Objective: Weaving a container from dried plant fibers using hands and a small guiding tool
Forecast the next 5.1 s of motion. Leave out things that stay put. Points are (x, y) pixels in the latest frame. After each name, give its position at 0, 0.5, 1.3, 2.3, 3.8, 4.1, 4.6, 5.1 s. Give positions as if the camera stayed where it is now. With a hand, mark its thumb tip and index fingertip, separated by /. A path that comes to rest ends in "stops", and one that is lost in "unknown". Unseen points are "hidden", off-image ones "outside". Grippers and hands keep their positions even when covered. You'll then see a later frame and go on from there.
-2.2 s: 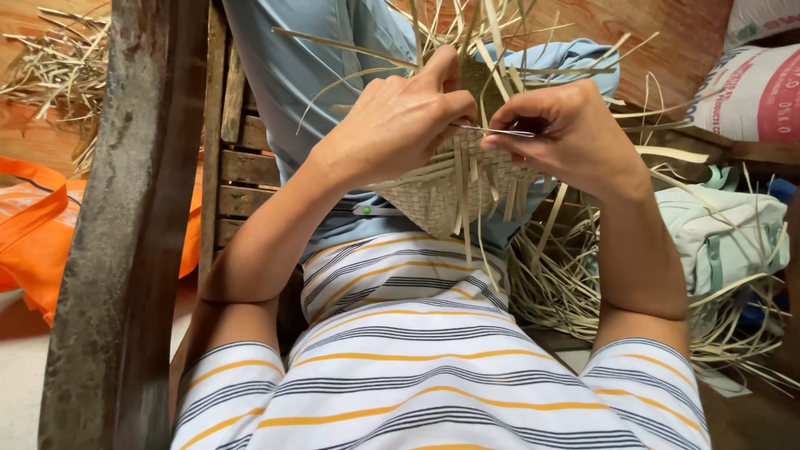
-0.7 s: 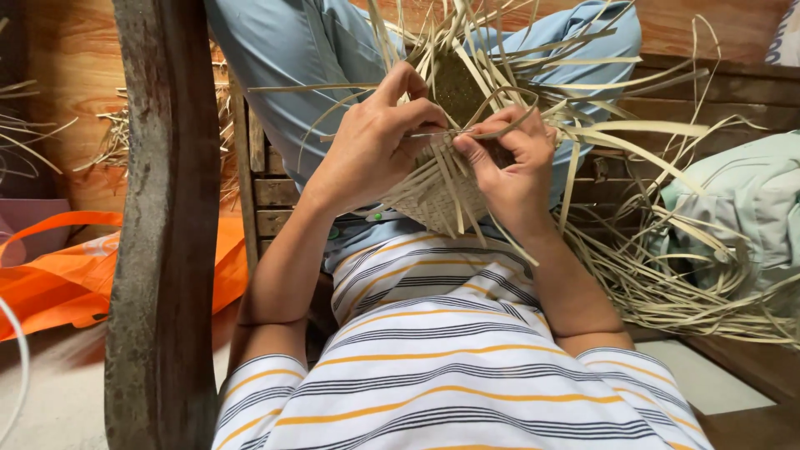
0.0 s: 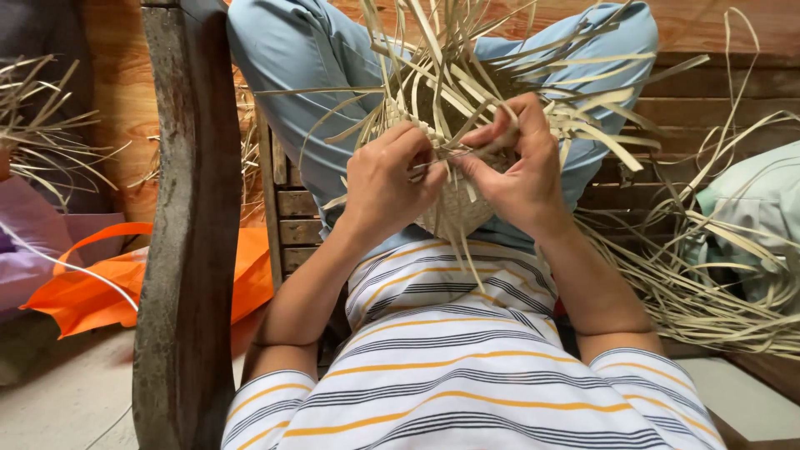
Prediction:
pink-handled metal guiding tool: hidden hidden hidden hidden (317, 171) (322, 171) (329, 176) (399, 150)
left hand: (440, 161)/(425, 162) (437, 157)/(440, 152) (367, 174)/(350, 176) (322, 169)/(313, 172) (405, 143)/(418, 142) (401, 144)/(427, 139) (410, 144)/(435, 142) (427, 144)/(435, 148)
right hand: (448, 154)/(494, 130) (466, 155)/(479, 104) (487, 151)/(491, 142) (493, 147)/(497, 113) (481, 128)/(498, 115) (476, 130)/(499, 115) (473, 137)/(498, 122) (472, 156)/(483, 134)

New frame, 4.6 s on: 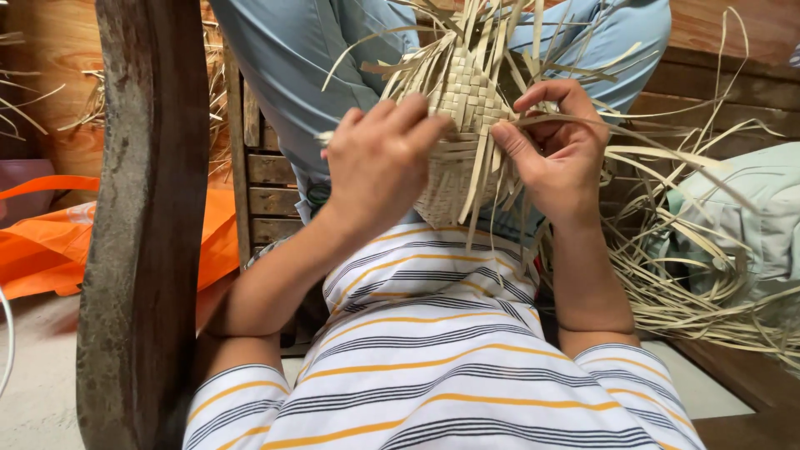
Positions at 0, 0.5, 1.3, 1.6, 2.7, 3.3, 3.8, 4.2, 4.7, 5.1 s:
partly woven fiber basket: (468, 140) (467, 144) (487, 134) (488, 128) (499, 124) (492, 124) (475, 124) (461, 130) stops
pink-handled metal guiding tool: (324, 153) (409, 130) (361, 124) (376, 106) (395, 98) (381, 105) (339, 94) (330, 107) (320, 122) (314, 132)
left hand: (421, 124)/(449, 124) (442, 127)/(451, 132) (466, 110)/(460, 115) (517, 160)/(497, 110) (528, 133)/(509, 116) (494, 89)/(492, 79) (474, 81)/(445, 81) (422, 106)/(428, 102) (399, 124)/(445, 103) (399, 122)/(450, 104)
right hand: (490, 123)/(521, 110) (484, 143)/(502, 120) (564, 249)/(593, 108) (548, 110)/(562, 137) (552, 97)/(557, 112) (535, 77)/(541, 89) (505, 78)/(516, 88) (485, 95)/(499, 105) (482, 106)/(494, 110) (483, 108)/(495, 112)

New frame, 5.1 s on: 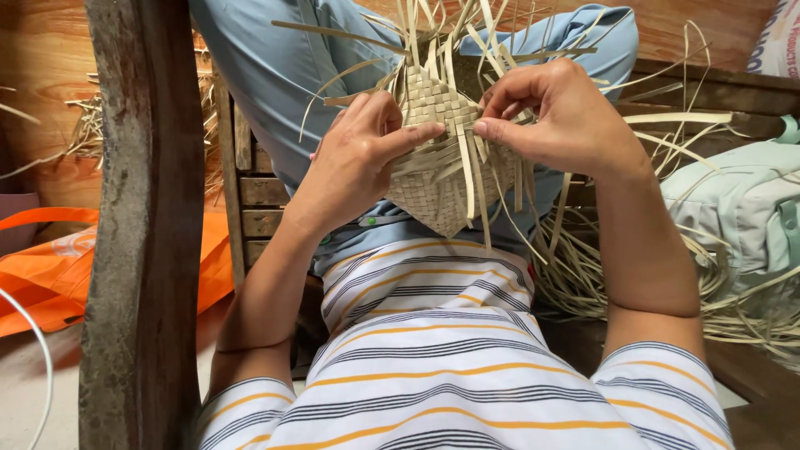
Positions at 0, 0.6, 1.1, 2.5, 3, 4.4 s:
partly woven fiber basket: (450, 150) (447, 159) (445, 163) (463, 157) (462, 158) (531, 119)
pink-handled metal guiding tool: (314, 156) (445, 127) (480, 108) hidden hidden hidden
left hand: (395, 143)/(444, 125) (453, 122)/(463, 92) (468, 113)/(457, 124) (445, 155)/(429, 149) (324, 170)/(313, 175) (520, 163)/(536, 144)
right hand: (475, 127)/(487, 130) (448, 142)/(468, 135) (476, 131)/(480, 130) (473, 166)/(479, 107) (499, 163)/(512, 139) (517, 152)/(532, 145)

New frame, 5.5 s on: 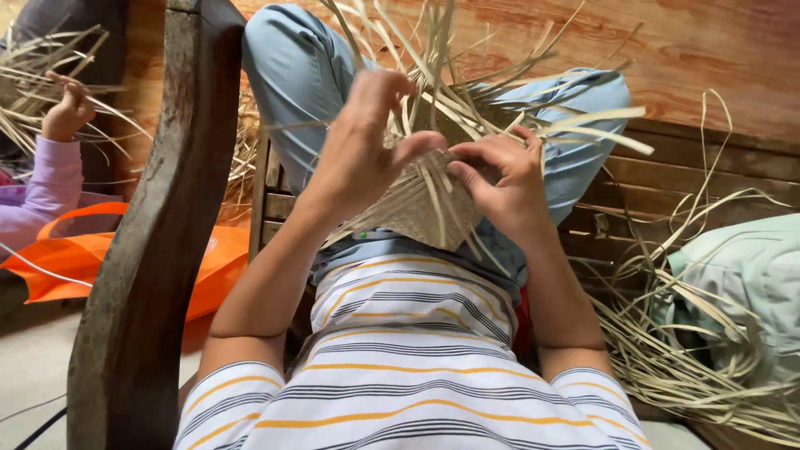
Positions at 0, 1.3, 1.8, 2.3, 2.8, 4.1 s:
partly woven fiber basket: (438, 169) (416, 169) (412, 173) (416, 160) (432, 163) (432, 163)
pink-handled metal guiding tool: hidden (312, 193) (374, 147) stops
green-handled scissors: (360, 235) (360, 235) (360, 235) (360, 235) (320, 185) (360, 226)
left hand: (445, 138)/(414, 93) (389, 159)/(403, 159) (350, 249)/(340, 254) (320, 218)/(326, 208) (326, 220)/(333, 184) (327, 243)/(336, 241)
right hand: (446, 166)/(453, 151) (445, 148)/(442, 149) (447, 140)/(452, 127) (426, 101)/(426, 101) (465, 50)/(439, 57) (496, 31)/outside

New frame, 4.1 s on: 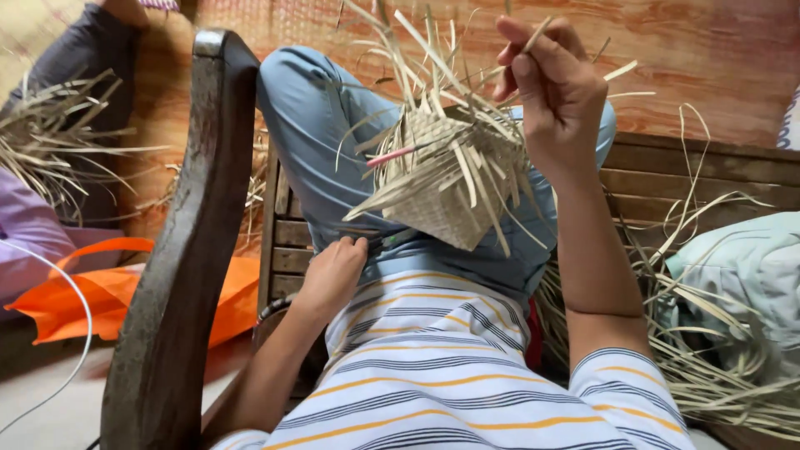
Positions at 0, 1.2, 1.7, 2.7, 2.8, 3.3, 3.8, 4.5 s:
partly woven fiber basket: (456, 169) (444, 185) (439, 187) (434, 186) (434, 186) (431, 192) (429, 196) (420, 195)
pink-handled metal guiding tool: (410, 150) (354, 181) (346, 182) hidden hidden (339, 180) (332, 181) (404, 181)
green-handled scissors: (379, 244) (352, 254) stops
left hand: (348, 262)/(357, 260) (407, 176)/(446, 157) (406, 184)/(444, 163) (398, 185)/(435, 170) (396, 188)/(433, 171) (398, 190)/(432, 179) (389, 201)/(433, 183) (406, 177)/(413, 173)
right hand: (519, 57)/(505, 24) (491, 158)/(498, 165) (483, 161)/(492, 167) (479, 165)/(482, 171) (478, 166)/(482, 172) (471, 173)/(463, 177) (466, 182)/(469, 188) (442, 186)/(446, 181)

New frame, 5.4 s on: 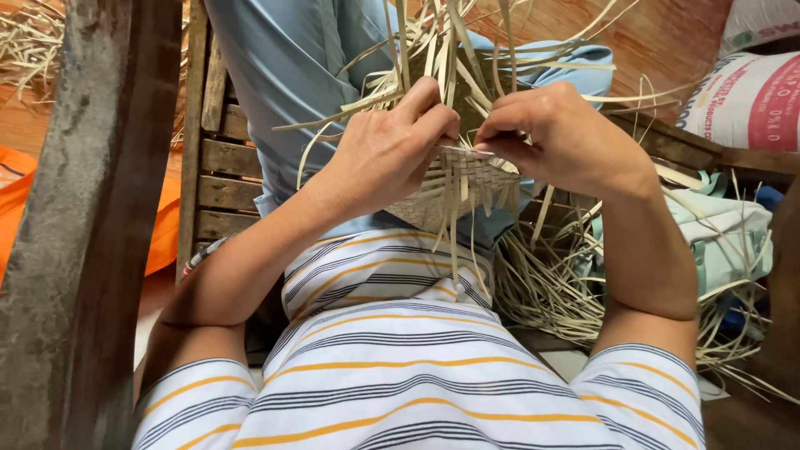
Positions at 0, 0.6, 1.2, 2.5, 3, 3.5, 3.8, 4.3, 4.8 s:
partly woven fiber basket: (452, 156) (460, 148) (481, 153) (467, 149) (462, 145) (459, 148) (466, 144) (510, 135) (494, 122)
pink-handled metal guiding tool: (450, 149) (351, 169) (373, 127) hidden hidden hidden hidden hidden hidden
left hand: (435, 136)/(443, 132) (456, 169)/(452, 150) (459, 156)/(469, 155) (335, 210)/(354, 204) (321, 202)/(338, 192) (311, 182)/(327, 174) (330, 181)/(332, 173) (458, 210)/(443, 157) (466, 179)/(443, 132)
right hand: (476, 151)/(483, 145) (473, 151)/(478, 150) (475, 150)/(472, 159) (493, 169)/(489, 140) (494, 169)/(493, 163) (497, 173)/(497, 162) (496, 164)/(499, 161) (585, 156)/(677, 67) (504, 120)/(545, 63)

